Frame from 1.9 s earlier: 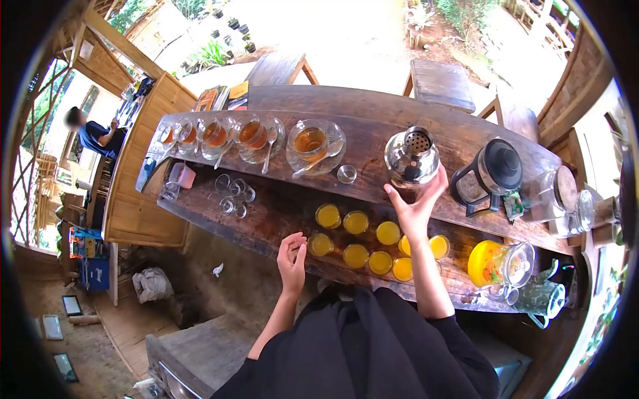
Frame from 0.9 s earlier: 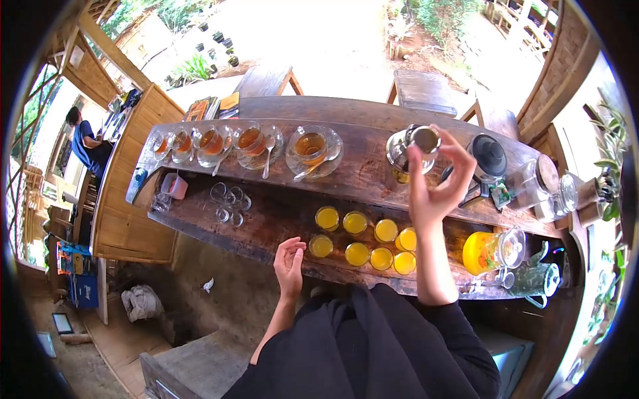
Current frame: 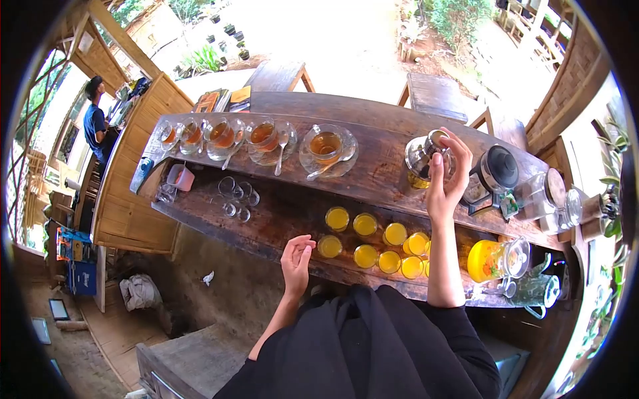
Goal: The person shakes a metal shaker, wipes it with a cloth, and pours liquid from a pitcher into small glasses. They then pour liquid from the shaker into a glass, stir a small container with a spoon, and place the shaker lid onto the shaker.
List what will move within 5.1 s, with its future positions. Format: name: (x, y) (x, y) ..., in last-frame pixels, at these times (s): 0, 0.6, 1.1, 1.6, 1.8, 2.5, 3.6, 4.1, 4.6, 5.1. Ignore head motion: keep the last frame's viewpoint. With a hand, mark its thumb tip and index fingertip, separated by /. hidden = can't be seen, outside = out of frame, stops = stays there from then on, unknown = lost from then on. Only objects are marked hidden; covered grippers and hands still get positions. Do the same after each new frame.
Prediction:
red checked cloth: hidden outside outside (446, 398) outside (450, 391) outside stops
left hand: (308, 247)/(309, 237) (313, 267)/(318, 260) (398, 351)/(407, 349) outside outside outside outside/(436, 396) (372, 350)/(383, 344) (349, 299)/(358, 293) (454, 316)/(460, 312)
right hand: (432, 154)/(443, 140) (421, 284)/(444, 276) (442, 392)/(451, 393) outside outside outside outside (420, 367)/(423, 371) (395, 323)/(399, 324) (494, 307)/(509, 304)

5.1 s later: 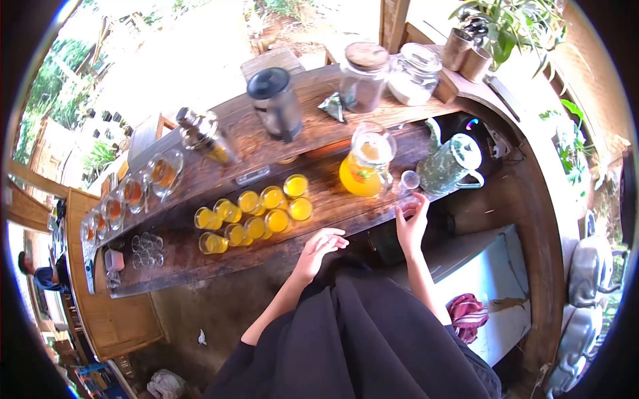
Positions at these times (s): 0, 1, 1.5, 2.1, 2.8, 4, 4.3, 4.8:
clear double-ended jigger: (407, 184) (329, 204) (236, 238) (191, 247) (202, 238) (221, 241) (223, 241) (229, 241)
glass pitcher of orange juice: (366, 163) (366, 163) (366, 163) (367, 190) (286, 241) (222, 252) stops
left hand: (333, 241)/(342, 233) (328, 198)/(341, 192) (235, 242)/(238, 226) (182, 251)/(179, 242) (186, 245)/(183, 237) (186, 255)/(178, 238) stops
right hand: (397, 207)/(414, 195) (394, 188)/(405, 166) (383, 172)/(384, 188) (392, 195)/(387, 210) (304, 250)/(295, 260) (204, 248)/(218, 262) stops

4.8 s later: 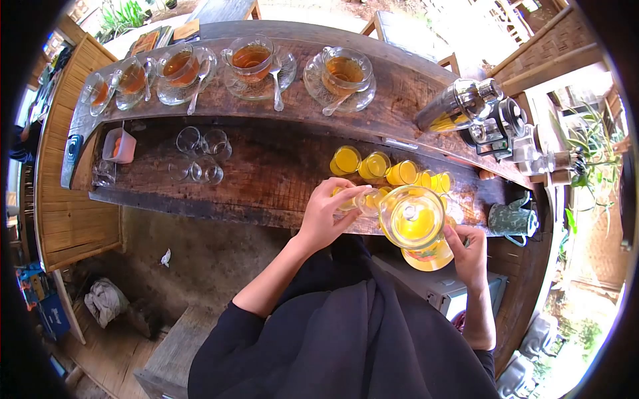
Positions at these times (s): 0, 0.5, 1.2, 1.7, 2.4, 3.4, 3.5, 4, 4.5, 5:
clear double-ended jigger: (366, 201) (367, 198) (363, 196) (359, 195) (357, 192) (354, 191) (354, 191) (359, 190) (323, 185) (337, 189)
right hand: (445, 227)/(449, 246) (446, 224)/(451, 243) (444, 219)/(458, 239) (443, 217)/(457, 236) (442, 214)/(456, 234) (440, 214)/(454, 234) (440, 215)/(453, 235) (454, 226)/(443, 243) (464, 241)/(450, 236) (461, 244)/(449, 249)

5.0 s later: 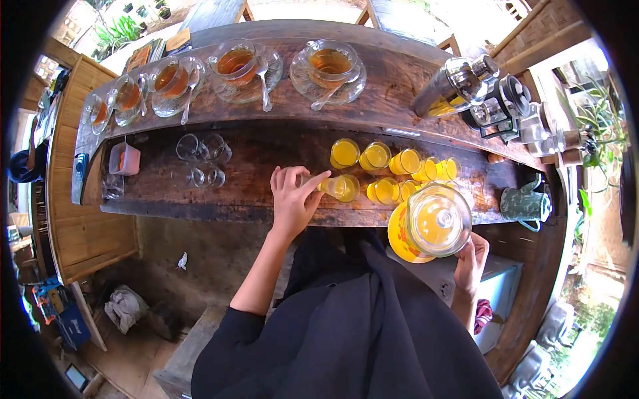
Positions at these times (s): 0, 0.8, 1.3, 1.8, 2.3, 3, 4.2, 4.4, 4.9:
clear double-ended jigger: (324, 186) (327, 182) (422, 194) (470, 210) (464, 199) stops
glass pitcher of orange juice: (429, 224) (456, 228) (507, 226) (513, 208) (505, 201) stops
left hand: (317, 191)/(327, 174) (334, 187)/(348, 173) (448, 205)/(455, 187) (485, 216)/(490, 205) (477, 215)/(477, 197) (430, 230)/(432, 225) (353, 205)/(341, 177) (352, 206)/(341, 176) (327, 214)/(316, 185)
right hand: (465, 235)/(453, 240) (490, 241)/(478, 238) (528, 244)/(525, 240) (527, 216)/(525, 225) (520, 215)/(516, 216) (532, 226)/(542, 229) (378, 207)/(390, 171) (373, 201)/(384, 167) (363, 207)/(375, 173)

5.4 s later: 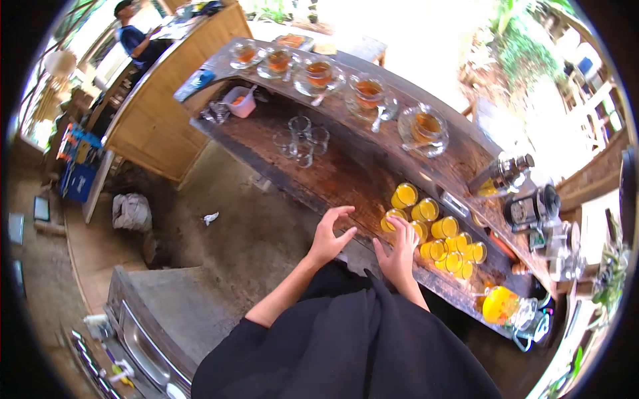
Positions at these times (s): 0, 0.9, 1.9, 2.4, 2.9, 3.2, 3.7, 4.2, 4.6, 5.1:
left hand: (355, 231)/(352, 209) (283, 278)/(278, 261) (176, 236)/(175, 225) unknown
right hand: (377, 242)/(390, 219) (296, 278)/(295, 256) (192, 217)/(191, 198) (201, 145)/(203, 130) (205, 129)/(208, 115) (201, 121)/(205, 108) (199, 107)/(202, 97) (207, 108)/(212, 100) (195, 106)/(199, 98) (185, 106)/(189, 98)

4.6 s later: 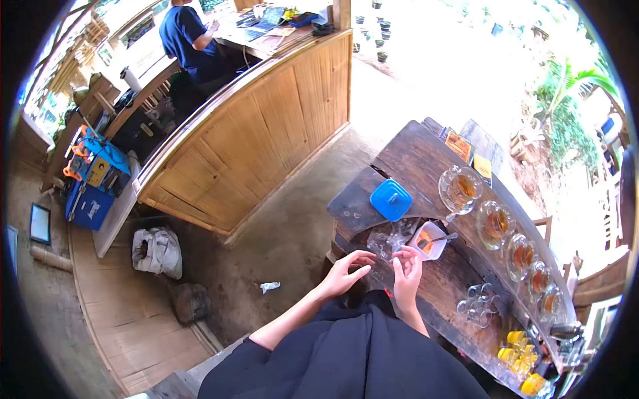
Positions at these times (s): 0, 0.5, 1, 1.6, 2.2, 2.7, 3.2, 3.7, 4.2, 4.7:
left hand: (369, 268)/(374, 256) (359, 265)/(363, 252) (365, 266)/(370, 253) (351, 273)/(356, 261) (342, 274)/(346, 261) (359, 278)/(365, 266) (426, 308)/(436, 281) (469, 353)/(480, 333) (484, 369)/(493, 357) (512, 363)/(517, 360)
right hand: (395, 260)/(403, 249) (381, 258)/(389, 246) (382, 264)/(390, 251) (367, 267)/(374, 254) (359, 268)/(366, 255) (377, 274)/(389, 258) (430, 313)/(449, 297) (469, 361)/(485, 351) (489, 370)/(500, 363) (513, 369)/(521, 367)

